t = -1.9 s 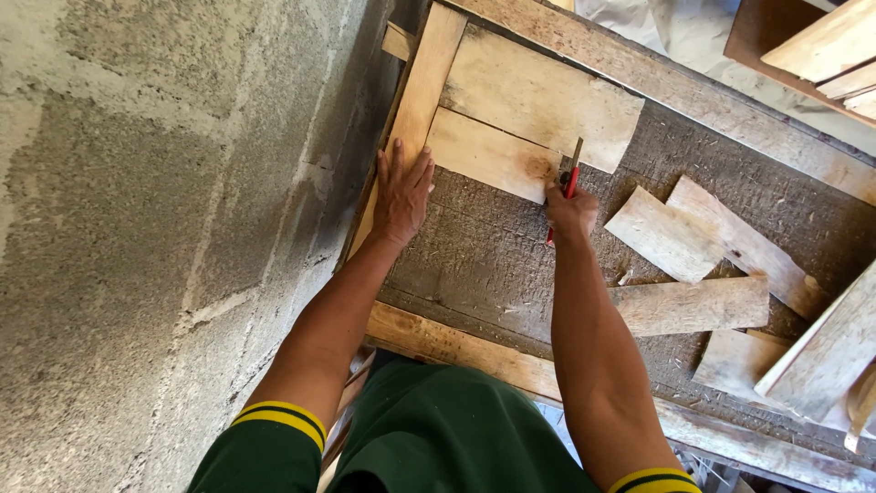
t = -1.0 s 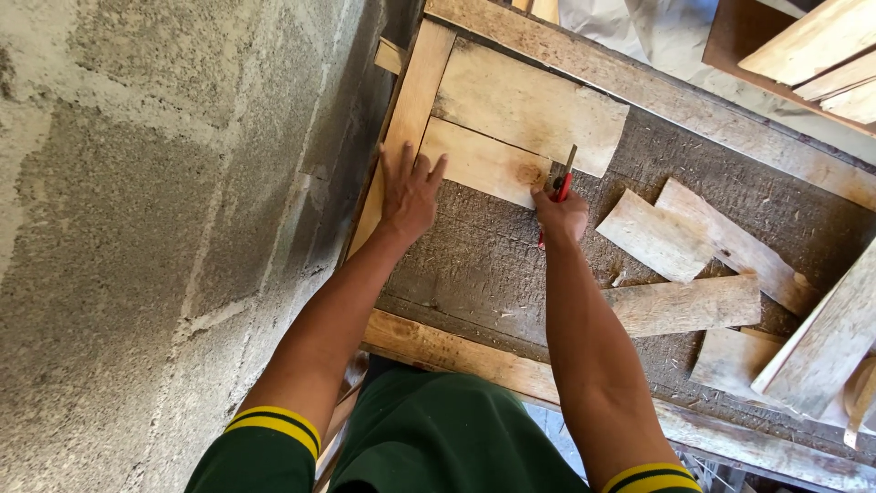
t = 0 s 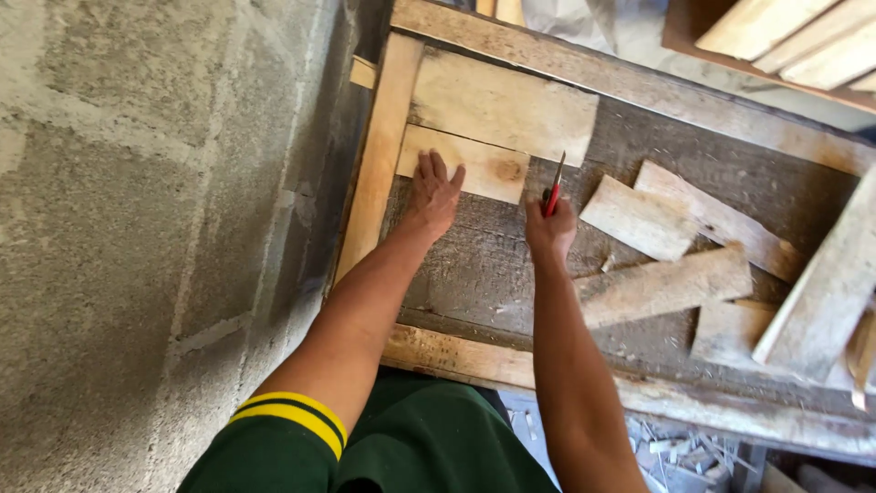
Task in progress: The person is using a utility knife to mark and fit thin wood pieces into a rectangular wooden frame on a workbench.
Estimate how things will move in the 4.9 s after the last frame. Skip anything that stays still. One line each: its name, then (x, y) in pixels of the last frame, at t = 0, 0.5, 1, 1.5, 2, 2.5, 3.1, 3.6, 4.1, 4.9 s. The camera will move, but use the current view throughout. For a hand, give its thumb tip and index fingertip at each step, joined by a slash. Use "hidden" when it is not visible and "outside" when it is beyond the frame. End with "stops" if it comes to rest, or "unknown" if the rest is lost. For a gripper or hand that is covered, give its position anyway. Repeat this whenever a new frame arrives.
red utility knife: (553, 197) (641, 332) (736, 309) (779, 293) (723, 312) (618, 263) (610, 256) stops
long thin wood strip with dark stains: (662, 288) (662, 288) (662, 288) (682, 289) (609, 277) (510, 227) (508, 223) (507, 223) stops
left hand: (438, 191)/(460, 159) (431, 203)/(450, 172) (545, 316)/(545, 312) (585, 313)/(575, 301) (499, 279)/(499, 272) (409, 223)/(408, 217) (409, 225)/(411, 220) (410, 229)/(412, 220) (412, 228)/(411, 217) (412, 231)/(406, 223)
right hand: (527, 198)/(538, 209) (627, 324)/(633, 325) (720, 314)/(736, 305) (765, 307)/(771, 284) (700, 303)/(708, 295) (591, 260)/(599, 253) (588, 254)/(592, 248) stops

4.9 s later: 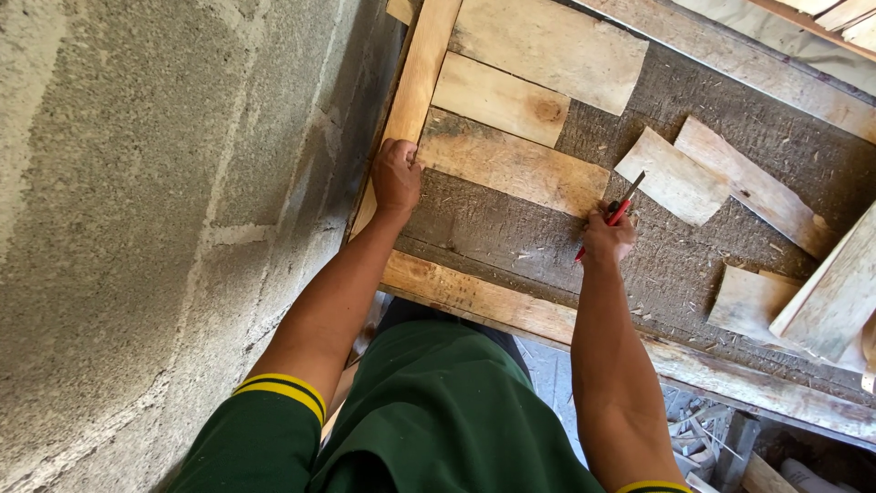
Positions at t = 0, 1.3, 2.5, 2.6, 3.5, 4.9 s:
red utility knife: (617, 214) (544, 160) (639, 275) (640, 273) (591, 221) (606, 210)
long thin wood strip with dark stains: (512, 163) (574, 242) (553, 226) (552, 225) (510, 179) (516, 165)
right hand: (593, 212)/(600, 207) (534, 170)/(535, 168) (601, 273)/(641, 285) (600, 273)/(641, 285) (549, 232)/(602, 216) (587, 210)/(606, 203)

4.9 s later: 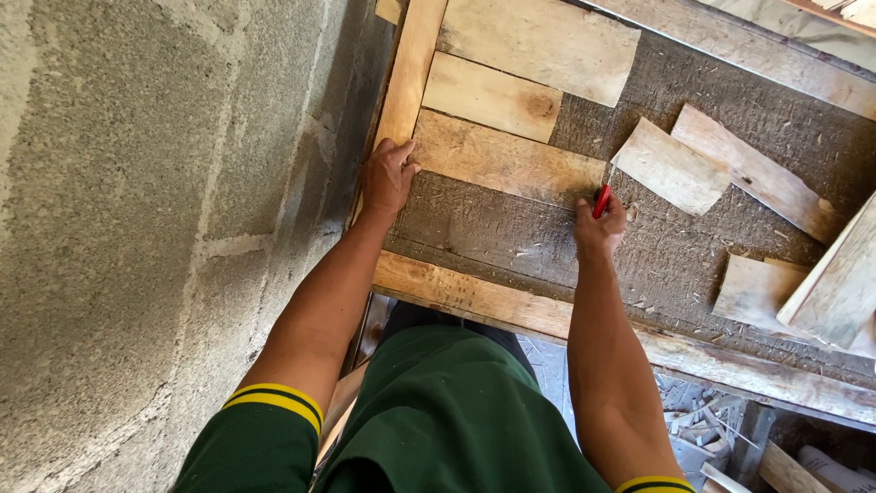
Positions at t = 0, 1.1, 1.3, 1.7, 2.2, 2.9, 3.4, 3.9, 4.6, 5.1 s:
red utility knife: (601, 203) (605, 205) (604, 205) (607, 205) (610, 205) (619, 216) (629, 260) (590, 294) (575, 306) (598, 311)
long thin wood strip with dark stains: (508, 160) (513, 157) (513, 157) (511, 159) (514, 160) (517, 163) (532, 190) (526, 227) (500, 266) (501, 224)
left hand: (418, 167)/(411, 140) (417, 162)/(417, 133) (416, 163)/(417, 133) (414, 153)/(410, 132) (421, 161)/(420, 134) (423, 164)/(418, 140) (431, 169)/(425, 162) (464, 257)/(493, 202) (592, 284)/(602, 211) (482, 160)/(539, 150)
right hand: (581, 204)/(600, 196) (586, 204)/(600, 200) (585, 204)/(600, 199) (587, 206)/(601, 202) (585, 206)/(599, 209) (601, 208)/(604, 210) (613, 244)/(617, 247) (579, 280)/(579, 285) (561, 303)/(557, 293) (589, 308)/(585, 299)

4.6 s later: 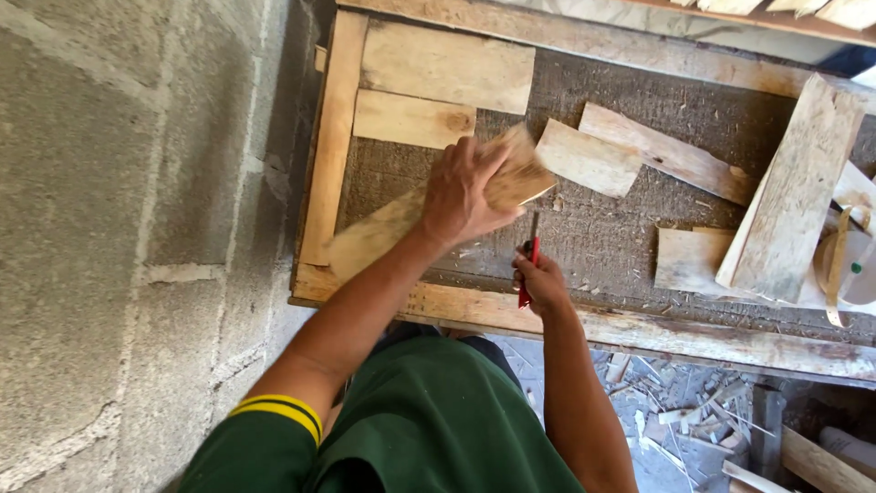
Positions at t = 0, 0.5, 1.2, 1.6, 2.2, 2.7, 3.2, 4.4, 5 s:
red utility knife: (530, 260) (548, 257) (567, 186) (563, 150) (559, 142) (561, 142) (562, 144) (497, 241) (558, 201)
long thin wood strip with dark stains: (431, 212) (410, 158) (464, 165) (465, 142) (463, 137) (467, 138) (466, 138) (506, 116) (441, 194)
left hand: (518, 215)/(508, 142) (370, 93)/(431, 89) (396, 157)/(401, 152) (412, 160)/(412, 160) (411, 153)/(409, 154) (414, 151)/(413, 155) (414, 152)/(413, 157) (511, 162)/(501, 100) (483, 221)/(496, 174)
right hand: (516, 259)/(512, 252) (538, 254)/(535, 249) (544, 187)/(551, 185) (543, 151)/(550, 147) (542, 146)/(549, 143) (544, 146)/(551, 146) (545, 148)/(551, 145) (483, 238)/(474, 236) (557, 214)/(566, 193)

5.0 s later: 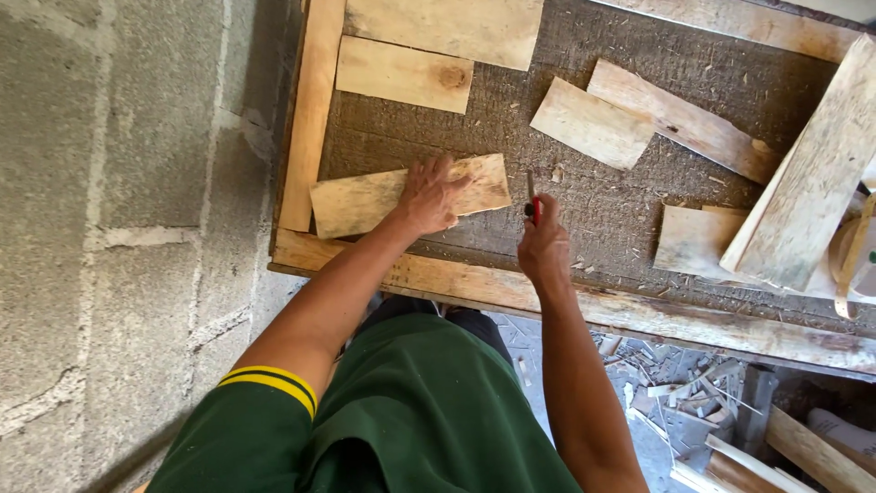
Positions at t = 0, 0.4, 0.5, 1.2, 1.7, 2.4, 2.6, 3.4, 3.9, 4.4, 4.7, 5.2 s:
red utility knife: (534, 208) (516, 193) (514, 193) (510, 190) (508, 189) (506, 191) (507, 196) (507, 205) (508, 207) (520, 203) (507, 185) (505, 186)
left hand: (454, 226)/(471, 174) (490, 209)/(494, 174) (489, 206)/(492, 176) (489, 206)/(494, 176) (488, 204)/(494, 174) (472, 208)/(493, 177) (471, 210)/(493, 177) (474, 206)/(491, 176) stops
right hand: (532, 223)/(543, 200) (520, 201)/(516, 189) (520, 201)/(517, 188) (518, 215)/(516, 182) (517, 212)/(514, 184) (516, 202)/(507, 179) (513, 205)/(507, 184) (518, 214)/(508, 198) (515, 217)/(509, 199) (521, 217)/(521, 198) (512, 192)/(509, 177) (512, 193)/(507, 179)

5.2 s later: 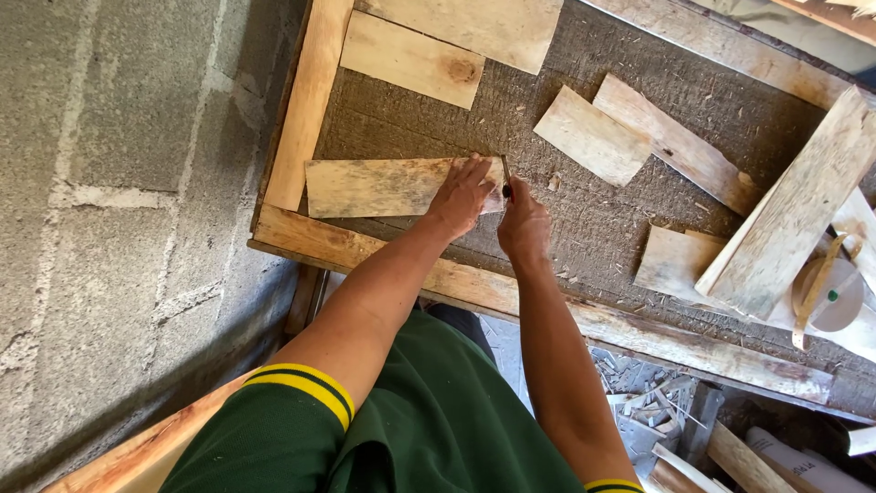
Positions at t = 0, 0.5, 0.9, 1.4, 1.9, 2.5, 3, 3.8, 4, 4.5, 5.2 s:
red utility knife: (508, 190) (510, 188) (509, 222) (508, 192) (507, 190) (507, 188) (503, 185) (560, 231) (565, 238) (579, 250) (579, 250)
long thin wood strip with dark stains: (404, 188) (406, 187) (405, 188) (403, 188) (403, 188) (404, 187) (400, 187) (399, 204) (411, 204) (407, 130) (431, 157)
left hand: (476, 202)/(493, 181) (473, 201)/(494, 180) (471, 221)/(492, 186) (466, 209)/(490, 183) (472, 205)/(490, 182) (468, 206)/(491, 180) (466, 217)/(488, 181) (465, 230)/(480, 180) (474, 230)/(489, 188) (420, 40)/outside (320, 133)/(319, 119)
right hand: (514, 199)/(511, 184) (518, 197)/(513, 180) (515, 228)/(510, 212) (515, 202)/(510, 186) (513, 197)/(510, 179) (511, 198)/(511, 179) (509, 194)/(507, 172) (560, 254)/(561, 226) (560, 243)/(571, 225) (525, 213)/(523, 196) (513, 211)/(519, 202)

